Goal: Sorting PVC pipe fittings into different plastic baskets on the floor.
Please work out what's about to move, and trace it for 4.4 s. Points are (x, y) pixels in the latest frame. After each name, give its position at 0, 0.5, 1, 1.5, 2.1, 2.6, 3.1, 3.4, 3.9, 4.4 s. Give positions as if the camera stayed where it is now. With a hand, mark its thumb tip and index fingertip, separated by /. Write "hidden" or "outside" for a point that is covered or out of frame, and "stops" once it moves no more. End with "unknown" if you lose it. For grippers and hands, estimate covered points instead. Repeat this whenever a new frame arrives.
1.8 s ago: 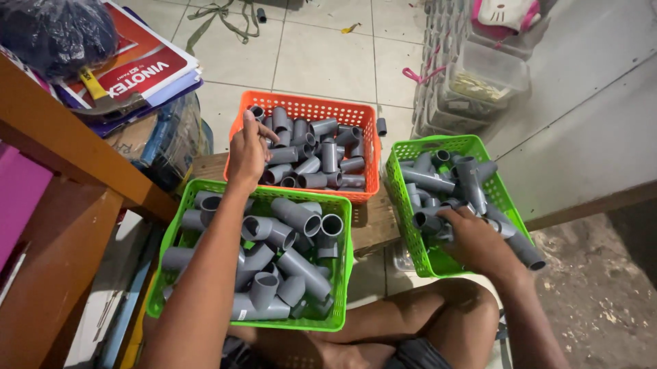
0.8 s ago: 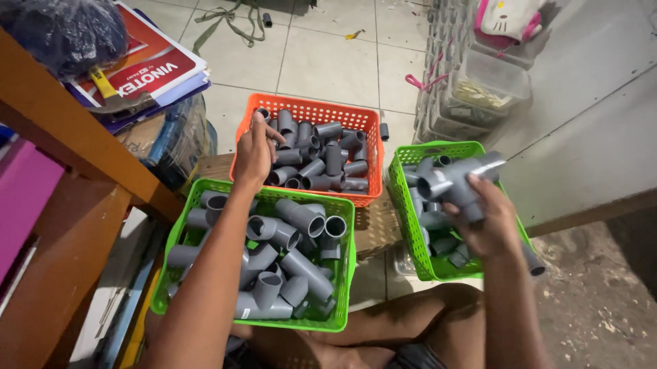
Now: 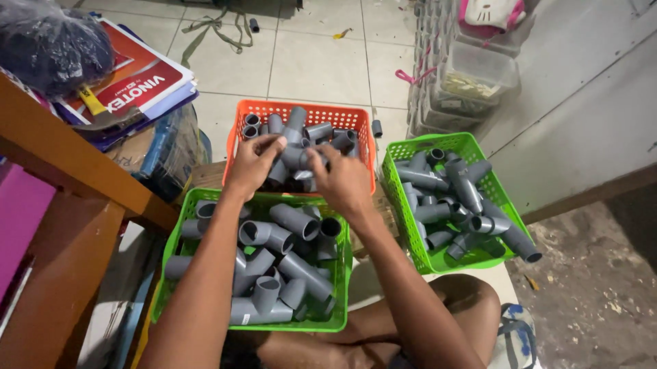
gray PVC tee fitting: (289, 150) (289, 162) (292, 162) (292, 165) (295, 166) (292, 161) (294, 159) (294, 167) (321, 255) (316, 274)
left hand: (286, 140)/(285, 136) (293, 150)/(291, 149) (297, 150)/(294, 153) (294, 151)/(290, 158) (296, 148)/(288, 165) (293, 145)/(293, 156) (293, 146)/(290, 152) (295, 147)/(291, 153) (283, 131)/(294, 147) (281, 135)/(292, 151)
right hand: (304, 157)/(308, 152) (309, 119)/(312, 111) (312, 115)/(307, 122) (385, 172)/(389, 152) (446, 248)/(433, 236) (443, 224)/(436, 212) (335, 194)/(341, 152) (295, 174)/(307, 141) (334, 271)/(339, 237) (340, 296)/(335, 270)

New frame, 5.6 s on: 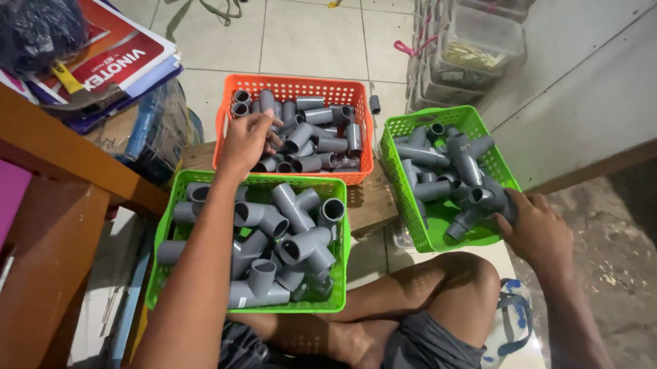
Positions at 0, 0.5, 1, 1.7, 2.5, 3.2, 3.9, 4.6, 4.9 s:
gray PVC tee fitting: (500, 200) (520, 175) (290, 122) (277, 119) (281, 123) (302, 116) (343, 218) (305, 296) (312, 295)
left hand: (270, 111)/(283, 126) (271, 111)/(283, 126) (260, 100)/(272, 116) (258, 103)/(254, 111) (262, 107)/(252, 107) (254, 98)/(259, 107) (267, 110)/(267, 109) stops
right hand: (496, 217)/(508, 189) (522, 190)/(516, 186) (299, 141)/(304, 117) (306, 130)/(327, 101) (330, 128)/(357, 98) (310, 126)/(319, 115) (365, 215)/(363, 181) (321, 307)/(300, 277) (332, 325)/(319, 273)

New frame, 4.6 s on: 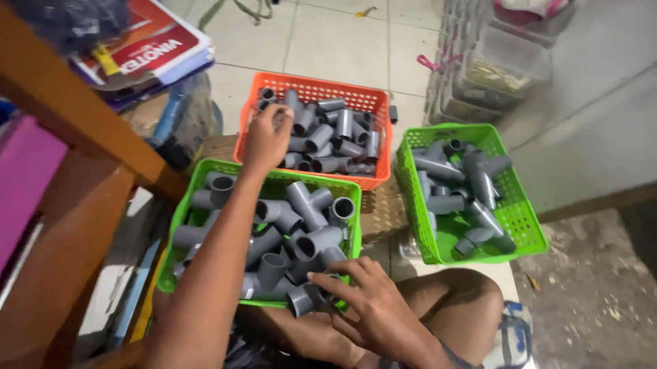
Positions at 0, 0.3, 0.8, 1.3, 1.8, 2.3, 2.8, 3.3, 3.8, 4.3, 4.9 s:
gray PVC tee fitting: (485, 223) (485, 223) (485, 223) (485, 222) (500, 210) (394, 141) (319, 121) (320, 113) (318, 108) (317, 111) (308, 114)
left hand: (290, 114)/(290, 113) (288, 112)/(289, 113) (288, 113)/(291, 114) (290, 112)/(294, 113) (290, 113)/(292, 112) (283, 102)/(290, 115) (320, 134)/(309, 132) (322, 133)/(311, 124) (312, 129)/(302, 108) (317, 133)/(304, 120) (308, 143)/(292, 116)
right hand: (328, 308)/(311, 277) (340, 327)/(331, 275) (482, 239)/(497, 218) (492, 243)/(486, 214) (505, 233)/(497, 211) (413, 154)/(408, 138) (340, 147)/(344, 114) (342, 143)/(348, 113) (333, 140)/(350, 116) (333, 139)/(338, 132) (328, 143)/(335, 137)

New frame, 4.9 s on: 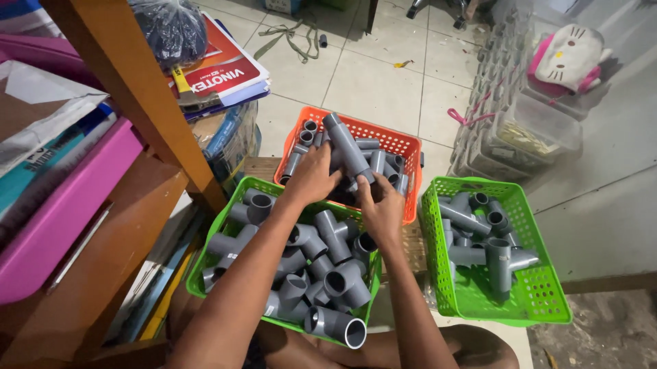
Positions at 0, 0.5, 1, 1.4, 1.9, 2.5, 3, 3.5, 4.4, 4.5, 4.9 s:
gray PVC tee fitting: (347, 150) (341, 148) (340, 151) (343, 148) (342, 149) (341, 153) (336, 148) (337, 146) (370, 172) (377, 168) (390, 154)
left hand: (340, 175)/(329, 149) (334, 175)/(325, 154) (338, 175)/(328, 159) (342, 172)/(329, 147) (337, 175)/(327, 147) (337, 176)/(327, 162) (332, 170)/(321, 159) (344, 168)/(326, 153) (337, 146)/(334, 163) (328, 140)/(330, 154) (327, 142)/(324, 131)
right hand: (360, 179)/(366, 174) (353, 178)/(355, 186) (350, 180)/(362, 176) (359, 175)/(361, 176) (360, 167)/(356, 195) (348, 176)/(363, 181) (351, 183)/(368, 168) (370, 172)/(381, 156) (402, 173)/(396, 162) (407, 175)/(400, 166) (409, 175)/(409, 165)

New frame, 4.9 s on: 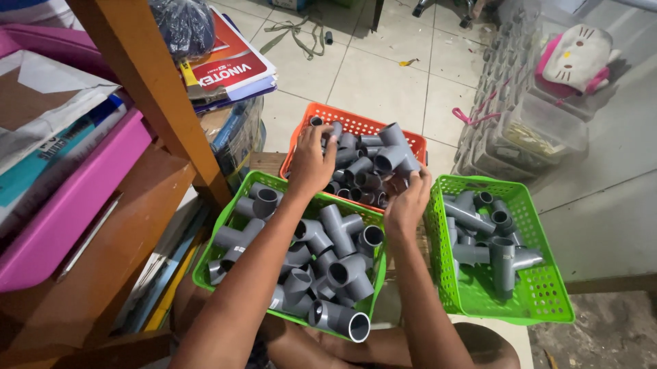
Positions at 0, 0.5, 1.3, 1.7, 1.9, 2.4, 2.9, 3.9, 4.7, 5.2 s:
gray PVC tee fitting: (396, 152) (353, 233) (306, 266) stops
gray PVC tee fitting: (504, 262) (504, 262) (504, 262) (504, 262) (506, 258) (523, 261) (532, 241) (377, 162) (352, 158) (330, 129)
left hand: (334, 139)/(331, 128) (330, 140)/(333, 133) (334, 146)/(336, 142) (342, 157)/(342, 151) (342, 157)/(342, 152) (342, 156)/(342, 152) (343, 157)/(342, 152) (346, 146)/(337, 161) (335, 137)/(334, 140) (311, 113)/(311, 123)
right hand: (415, 173)/(415, 164) (380, 257)/(387, 233) (417, 267)/(425, 239) (489, 290)/(515, 253) (495, 283)/(513, 246) (509, 281)/(531, 255) (547, 250)/(518, 233) (389, 159)/(379, 159) (370, 179)/(380, 156) (383, 185)/(397, 159)

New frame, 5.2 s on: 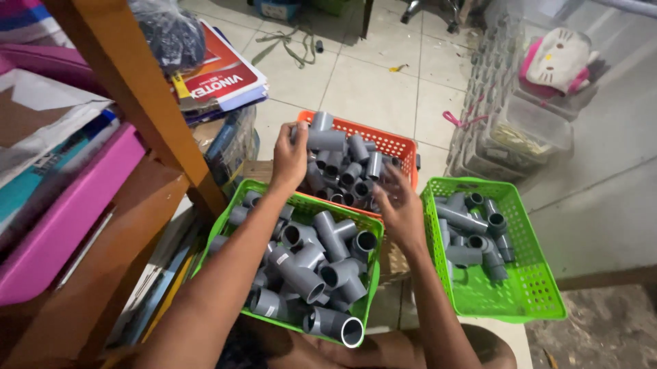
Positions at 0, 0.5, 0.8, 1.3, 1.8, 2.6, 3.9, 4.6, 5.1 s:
gray PVC tee fitting: (321, 136) (263, 194) (282, 218) (288, 212) stops
gray PVC tee fitting: (491, 257) (491, 257) (491, 257) (489, 255) (488, 254) (513, 242) (417, 227) (328, 242) (344, 314)
left hand: (301, 122)/(303, 132) (256, 211)/(246, 185) (275, 234)/(277, 216) (302, 207)/(301, 194) (365, 192)/(365, 183) (362, 186)/(364, 179) (393, 174)/(393, 168) (315, 222)/(313, 240) (340, 280)/(318, 309)
right hand: (374, 189)/(387, 164) (371, 208)/(376, 184) (371, 208)/(376, 190) (487, 234)/(500, 220) (479, 265)/(491, 237) (517, 255)/(517, 251) (423, 245)/(416, 237) (402, 205)/(416, 180) (358, 278)/(349, 276)

